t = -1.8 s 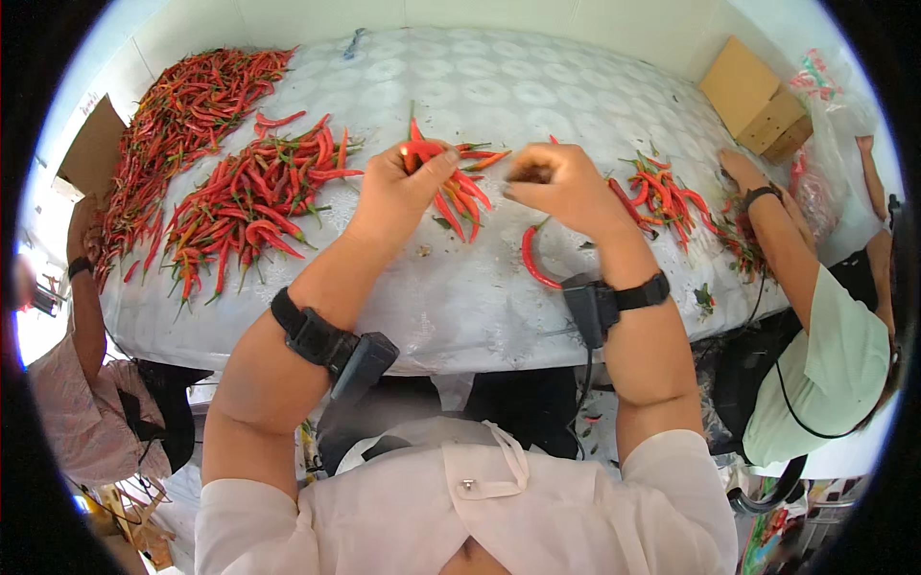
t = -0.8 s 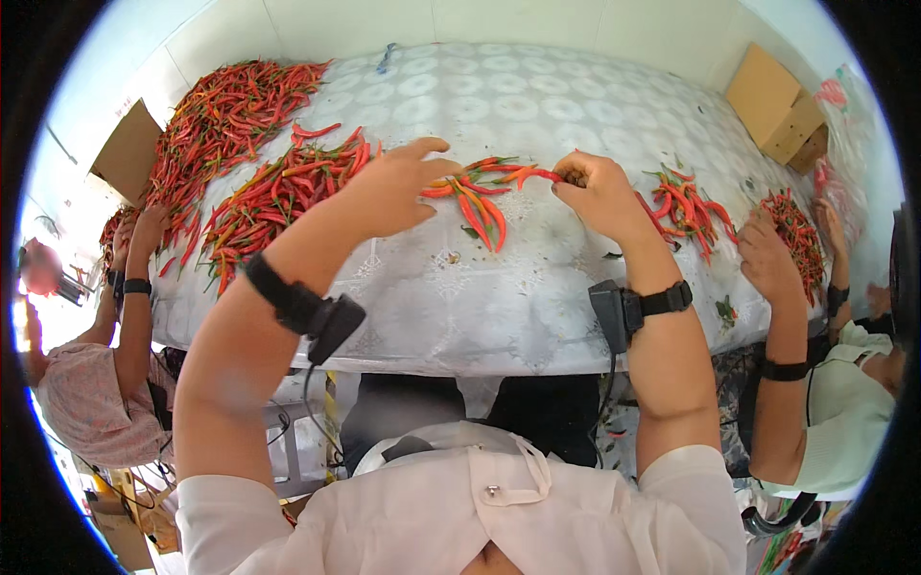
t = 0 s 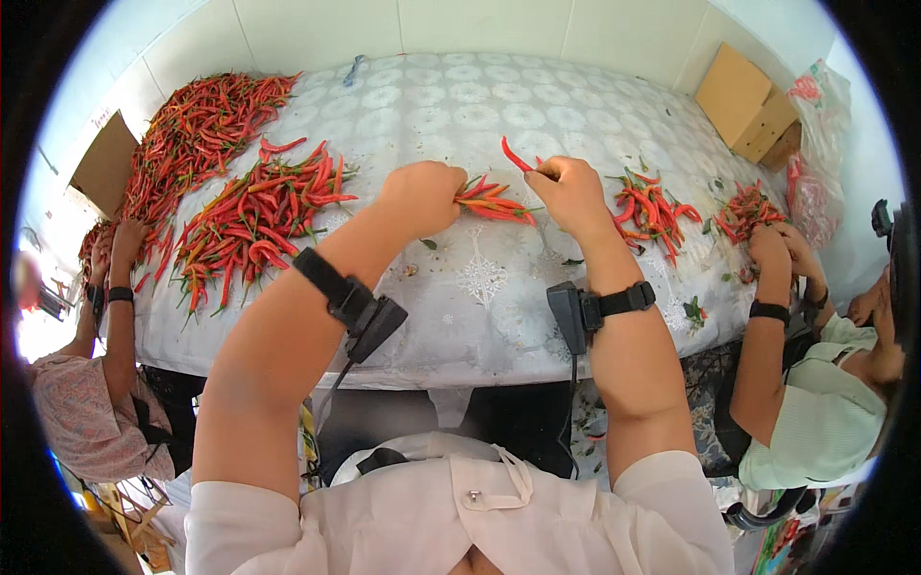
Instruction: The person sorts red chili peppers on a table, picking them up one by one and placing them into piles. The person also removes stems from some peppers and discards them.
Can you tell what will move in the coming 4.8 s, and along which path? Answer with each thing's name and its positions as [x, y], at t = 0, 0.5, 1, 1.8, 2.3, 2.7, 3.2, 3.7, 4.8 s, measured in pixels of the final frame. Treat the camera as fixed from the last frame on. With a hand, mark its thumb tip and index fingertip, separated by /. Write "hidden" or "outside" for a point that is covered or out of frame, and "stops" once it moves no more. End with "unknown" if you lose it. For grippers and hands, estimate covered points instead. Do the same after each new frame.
curved red chili: [515, 157] [499, 200] hidden hidden hidden hidden hidden hidden hidden
bunch of red and orange chilies: [486, 201] [465, 209] [456, 216] [441, 213] [463, 206] [469, 185] [435, 189] [404, 168] hidden
few red and yellow-orange chilies: hidden hidden hidden hidden hidden hidden hidden [460, 229] [472, 213]
left hand: [449, 209]/[450, 198] [432, 201]/[428, 195] [424, 249]/[430, 223] [418, 244]/[426, 231] [435, 200]/[433, 185] [471, 204]/[462, 188] [466, 204]/[469, 179] [432, 165]/[430, 165] [424, 219]/[437, 163]
right hand: [528, 177]/[538, 177] [519, 204]/[519, 195] [520, 229]/[508, 208] [484, 198]/[475, 192] [509, 211]/[511, 199] [503, 196]/[505, 177] [462, 224]/[462, 206] [470, 223]/[474, 172] [506, 232]/[506, 214]

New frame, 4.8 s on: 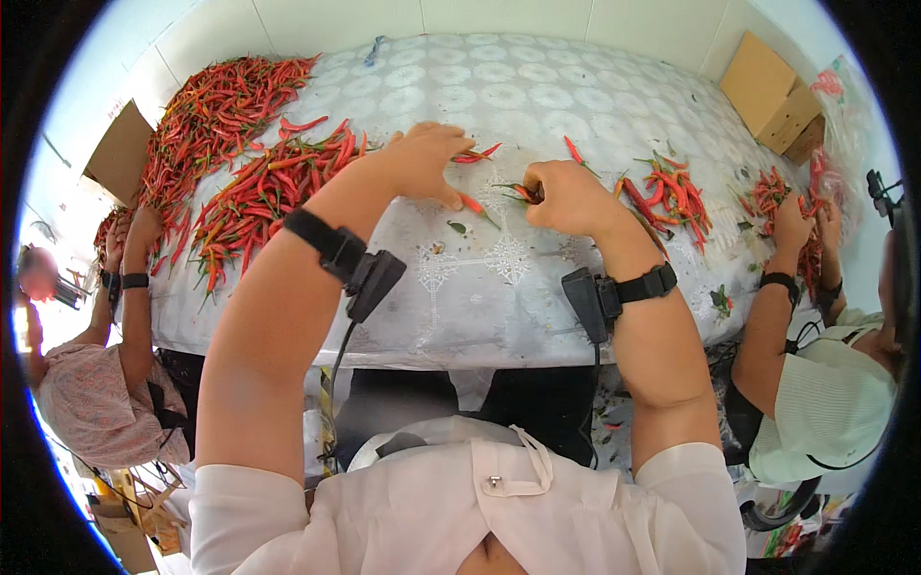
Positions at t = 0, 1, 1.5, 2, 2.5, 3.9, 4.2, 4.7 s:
few red and yellow-orange chilies: [501, 193] [516, 176] [503, 166] [496, 160] [504, 147] hidden hidden hidden
green stem and leaf scraps: hidden hidden hidden hidden hidden [437, 247] [471, 245] [718, 299]
left hand: [451, 198]/[465, 142] [510, 172]/[509, 171] [494, 168]/[501, 156] [487, 163]/[488, 154] [501, 169]/[511, 164] [323, 180]/[324, 128] [390, 241]/[396, 185] [377, 281]/[375, 245]
right hand: [536, 213]/[535, 194] [516, 177]/[514, 171] [505, 173]/[501, 160] [503, 179]/[492, 154] [506, 163]/[500, 155] [445, 255]/[442, 241] [486, 258]/[489, 250] [717, 315]/[720, 301]

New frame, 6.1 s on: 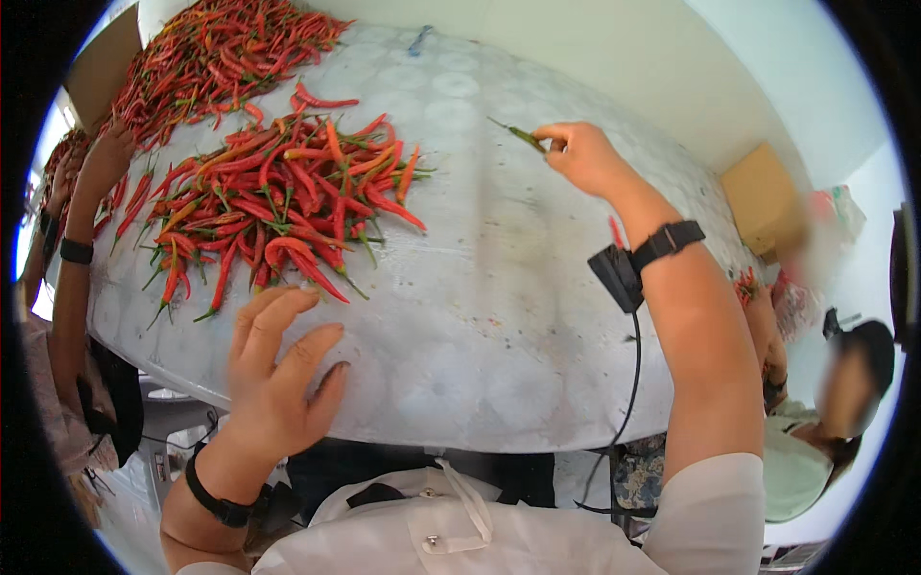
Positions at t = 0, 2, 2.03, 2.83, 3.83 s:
small green chili: [525, 138] [558, 269] [572, 288] [481, 258] [598, 291]
left hand: [331, 369]/[333, 330] [329, 335]/[335, 301] [329, 336]/[335, 303] [316, 318]/[320, 300] [325, 317]/[329, 293]
right hand: [552, 158]/[538, 143] [575, 272]/[565, 266] [585, 293]/[576, 286] [498, 267]/[485, 255] [604, 302]/[598, 289]

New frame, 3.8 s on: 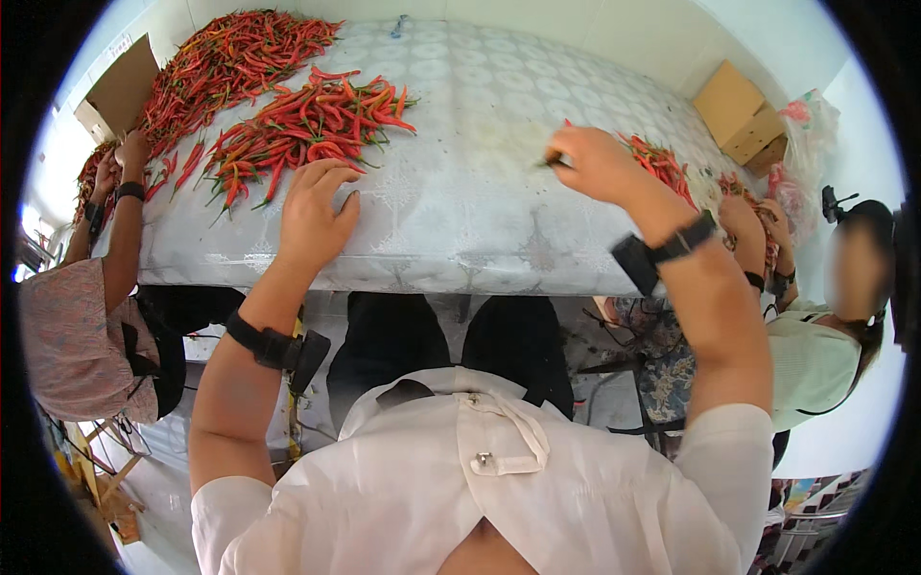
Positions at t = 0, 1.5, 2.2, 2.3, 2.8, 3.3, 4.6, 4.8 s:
small pile of red chilies: [658, 164] [658, 164] [638, 168] [649, 173] [615, 163] [504, 147] [516, 143] [511, 140]
small red chili: [567, 124] [567, 124] [567, 124] [567, 124] [570, 131] [458, 111] stops
small green chili: [554, 161] [621, 263] hidden hidden hidden hidden hidden hidden
handful of withered chilies: hidden hidden [399, 138] [405, 145] [428, 154] stops
left hand: [349, 197]/[352, 176] [357, 201]/[364, 177] [388, 98]/[405, 104] [395, 102]/[411, 111] [424, 112]/[438, 123] [427, 112]/[441, 120] [435, 115]/[444, 119] unknown
right hand: [561, 168]/[554, 160] [626, 282]/[617, 265] [639, 154]/[650, 148] [671, 167]/[689, 166] [613, 153]/[620, 141] [499, 175]/[495, 137] [505, 216]/[486, 170] [502, 230]/[483, 198]

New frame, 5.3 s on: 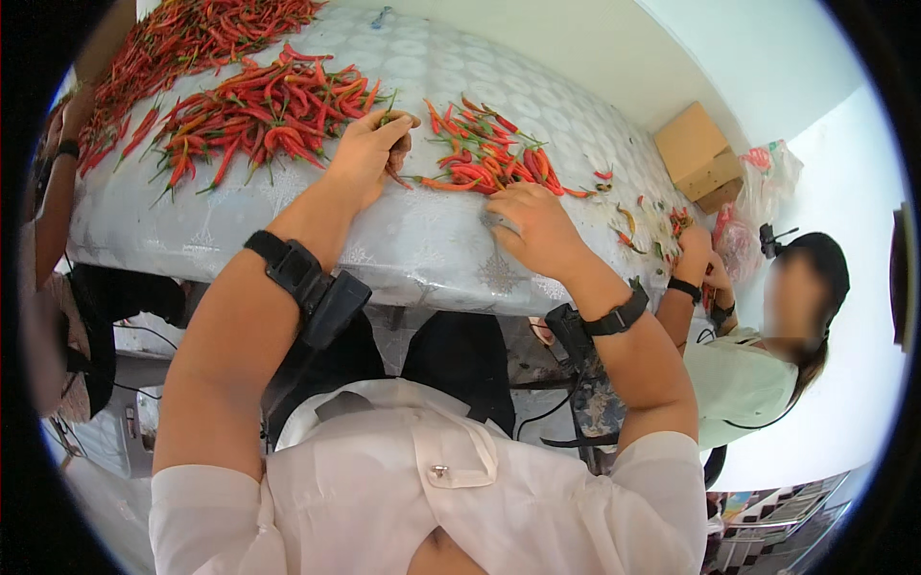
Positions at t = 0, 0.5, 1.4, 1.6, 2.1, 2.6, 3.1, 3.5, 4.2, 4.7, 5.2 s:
handful of withered chilies: [396, 148] [383, 151] [384, 154] [392, 157] [399, 153] [415, 159] [404, 151] [400, 148] [408, 151] [398, 150] [393, 148]
thin orange chili: hidden hidden [574, 188] [563, 155] [474, 145] [440, 142] hidden hidden hidden hidden hidden
left hand: [408, 117]/[415, 122] [396, 123]/[408, 121] [398, 124]/[407, 123] [414, 134]/[420, 126] [429, 143]/[427, 137] [447, 163]/[442, 150] [429, 139]/[418, 136] [421, 129]/[413, 131] [430, 131]/[419, 134] [413, 124]/[409, 129] [413, 123]/[405, 128]
right hand: [499, 230]/[493, 211] [526, 228]/[522, 206] [579, 192]/[581, 182] [556, 161]/[554, 152] [484, 140]/[474, 127] [449, 145]/[438, 139] [566, 147]/[569, 96] [553, 172]/[543, 149] [631, 295]/[626, 295] [647, 271]/[626, 248] [534, 190]/[536, 163]

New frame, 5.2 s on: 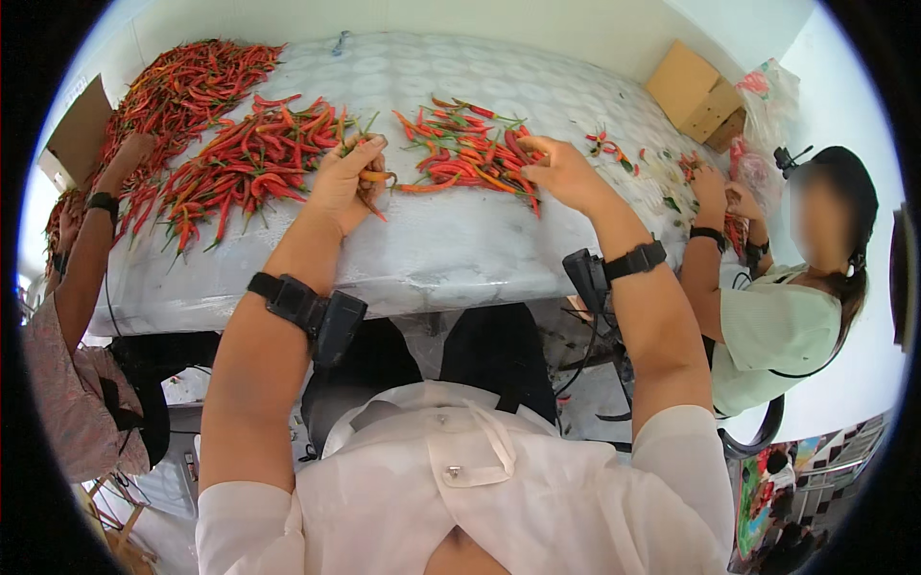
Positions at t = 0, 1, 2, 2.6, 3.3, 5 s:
dark red chili: [517, 145] [522, 142] [381, 158] [386, 163] hidden hidden
left hand: [380, 138]/[375, 145] [384, 143]/[383, 144] [377, 140]/[379, 146] [390, 137]/[382, 139] [353, 172]/[357, 122] [395, 224]/[398, 198]
right hand: [521, 170]/[519, 143] [530, 144]/[531, 137] [471, 157]/[475, 137] [656, 148]/[658, 136] [547, 133]/[543, 99] [538, 146]/[543, 125]

